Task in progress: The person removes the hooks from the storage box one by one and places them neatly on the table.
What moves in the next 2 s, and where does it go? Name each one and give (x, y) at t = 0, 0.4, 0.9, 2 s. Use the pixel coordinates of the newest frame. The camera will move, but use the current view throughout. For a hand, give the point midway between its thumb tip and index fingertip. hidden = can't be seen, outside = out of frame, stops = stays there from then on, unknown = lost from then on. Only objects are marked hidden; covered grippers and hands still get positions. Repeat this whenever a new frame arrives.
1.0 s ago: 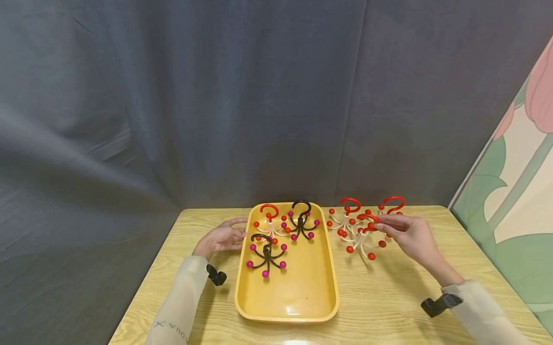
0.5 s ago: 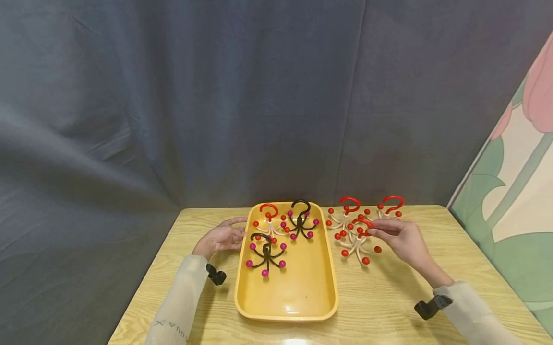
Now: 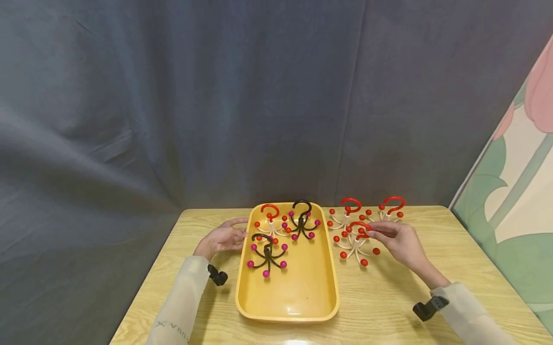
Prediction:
right hand: (374, 231) (376, 229) (375, 227) (329, 210)

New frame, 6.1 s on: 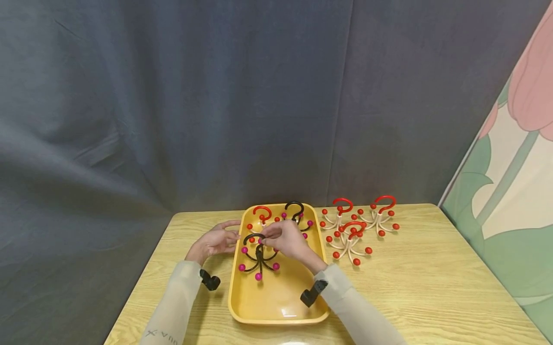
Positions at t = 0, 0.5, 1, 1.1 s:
black hook with magenta ball tips: (260, 257) (262, 254) (267, 245) (268, 243)
right hand: (267, 240) (270, 237) (280, 228) (282, 225)

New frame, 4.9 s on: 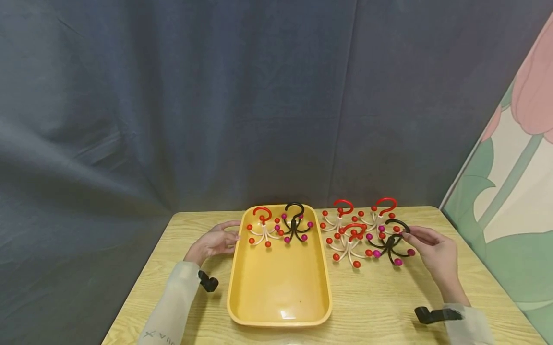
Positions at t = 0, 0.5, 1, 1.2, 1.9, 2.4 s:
right hand: (412, 232) (412, 227) (414, 225) (414, 223) (385, 198) (340, 191)

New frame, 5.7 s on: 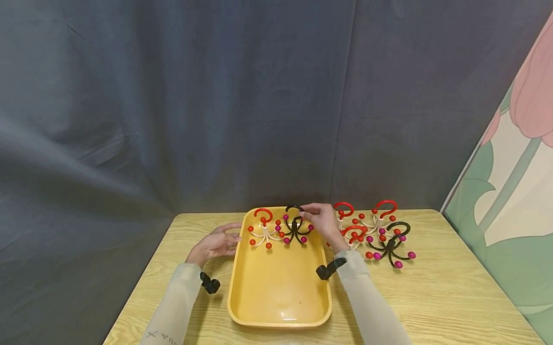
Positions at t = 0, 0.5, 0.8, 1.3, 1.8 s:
black hook with magenta ball tips: (295, 226) (295, 226) (295, 226) (295, 222) (298, 216)
right hand: (307, 211) (307, 210) (307, 210) (307, 207) (311, 200)

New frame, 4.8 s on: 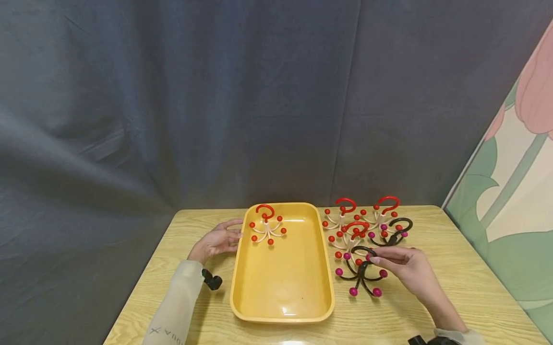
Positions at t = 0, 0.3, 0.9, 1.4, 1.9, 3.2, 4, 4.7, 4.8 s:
right hand: (379, 255) (378, 253) (379, 252) (380, 254) (382, 249) (308, 209) (280, 199) (274, 207) (272, 208)

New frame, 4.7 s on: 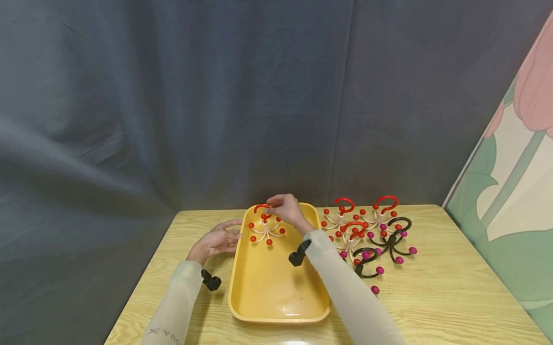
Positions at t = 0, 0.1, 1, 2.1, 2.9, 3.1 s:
cream and red multi-prong hook: (265, 226) (265, 226) (266, 227) (267, 225) (271, 221) (277, 217)
right hand: (273, 207) (271, 208) (273, 209) (275, 208) (285, 203) (292, 199)

